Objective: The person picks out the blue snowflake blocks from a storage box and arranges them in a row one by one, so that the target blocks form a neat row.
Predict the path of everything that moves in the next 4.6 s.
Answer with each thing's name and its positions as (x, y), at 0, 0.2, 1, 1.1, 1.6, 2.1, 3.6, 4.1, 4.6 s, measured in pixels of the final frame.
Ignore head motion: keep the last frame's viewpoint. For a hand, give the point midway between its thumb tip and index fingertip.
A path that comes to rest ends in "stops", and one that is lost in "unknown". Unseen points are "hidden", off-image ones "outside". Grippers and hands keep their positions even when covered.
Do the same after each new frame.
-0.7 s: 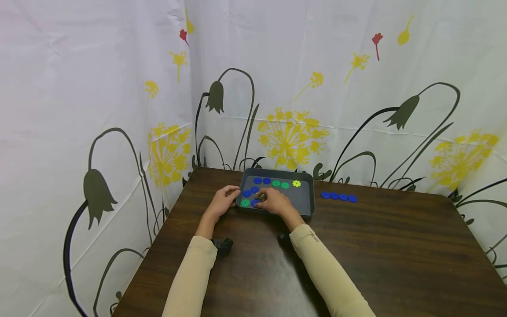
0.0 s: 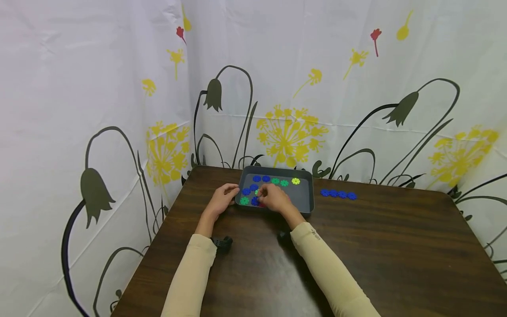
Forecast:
blue snowflake block: (255, 201) (255, 200) (262, 194) (264, 194) (282, 188) (307, 184) (363, 195) stops
right hand: (249, 198) (250, 198) (257, 193) (259, 193) (277, 188) (301, 184) (354, 194) stops

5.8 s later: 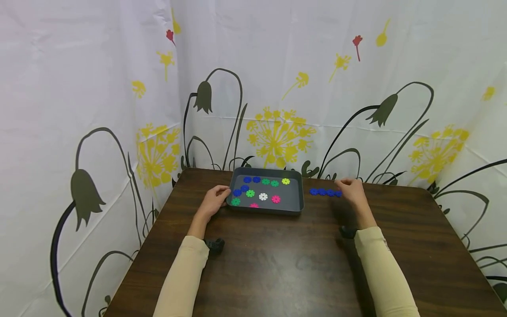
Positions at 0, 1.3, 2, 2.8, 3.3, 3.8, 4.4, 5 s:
blue snowflake block: (245, 188) (245, 188) (245, 188) (245, 188) (245, 187) (245, 186) (245, 187) (257, 188)
right hand: (325, 182) (257, 182) (240, 184) (239, 190) (237, 187) (240, 185) (237, 185) (248, 186)

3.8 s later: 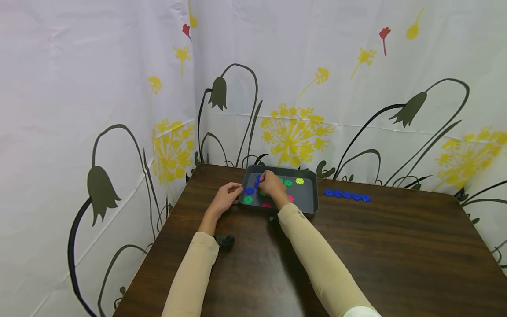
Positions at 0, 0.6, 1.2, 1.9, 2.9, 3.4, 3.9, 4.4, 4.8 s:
blue snowflake block: (257, 185) (258, 185) (270, 187) (292, 186) (343, 183) (365, 188) (375, 195) stops
right hand: (252, 183) (250, 184) (261, 185) (283, 184) (335, 182) (358, 186) (365, 195) stops

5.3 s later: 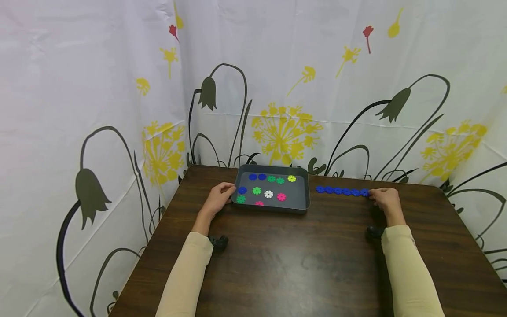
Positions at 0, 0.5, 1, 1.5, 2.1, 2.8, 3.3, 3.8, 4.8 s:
right hand: (358, 191) (354, 192) (338, 183) (307, 176) (266, 179) (238, 187) stops

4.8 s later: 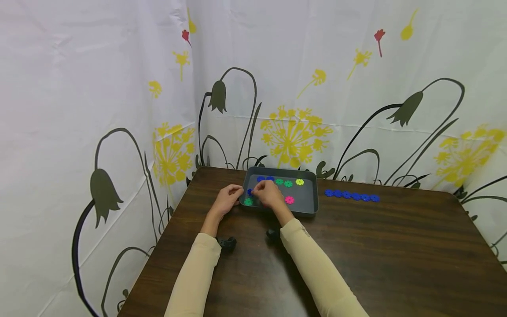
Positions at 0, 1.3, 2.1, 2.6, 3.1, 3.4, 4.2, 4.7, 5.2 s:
blue snowflake block: (250, 192) (287, 183) (319, 180) (346, 182) (369, 186) (379, 189) (386, 198) stops
right hand: (244, 192) (281, 183) (313, 179) (338, 182) (361, 185) (372, 190) (375, 198) stops

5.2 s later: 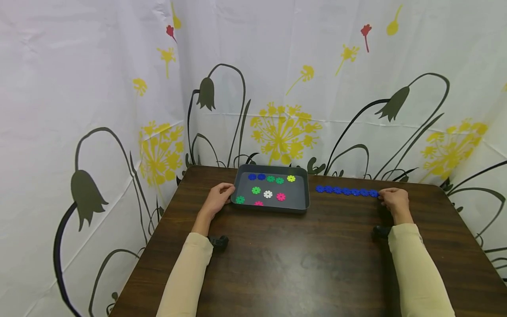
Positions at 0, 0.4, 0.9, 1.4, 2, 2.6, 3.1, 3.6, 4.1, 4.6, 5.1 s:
blue snowflake block: (262, 177) (262, 177) (262, 177) (262, 177) (262, 177) (262, 177) (262, 177) (260, 179) (261, 179) (266, 178) (286, 178)
right hand: (367, 192) (366, 192) (341, 178) (304, 171) (273, 165) (254, 172) (253, 176) (252, 180) (255, 177) (260, 178) (279, 179)

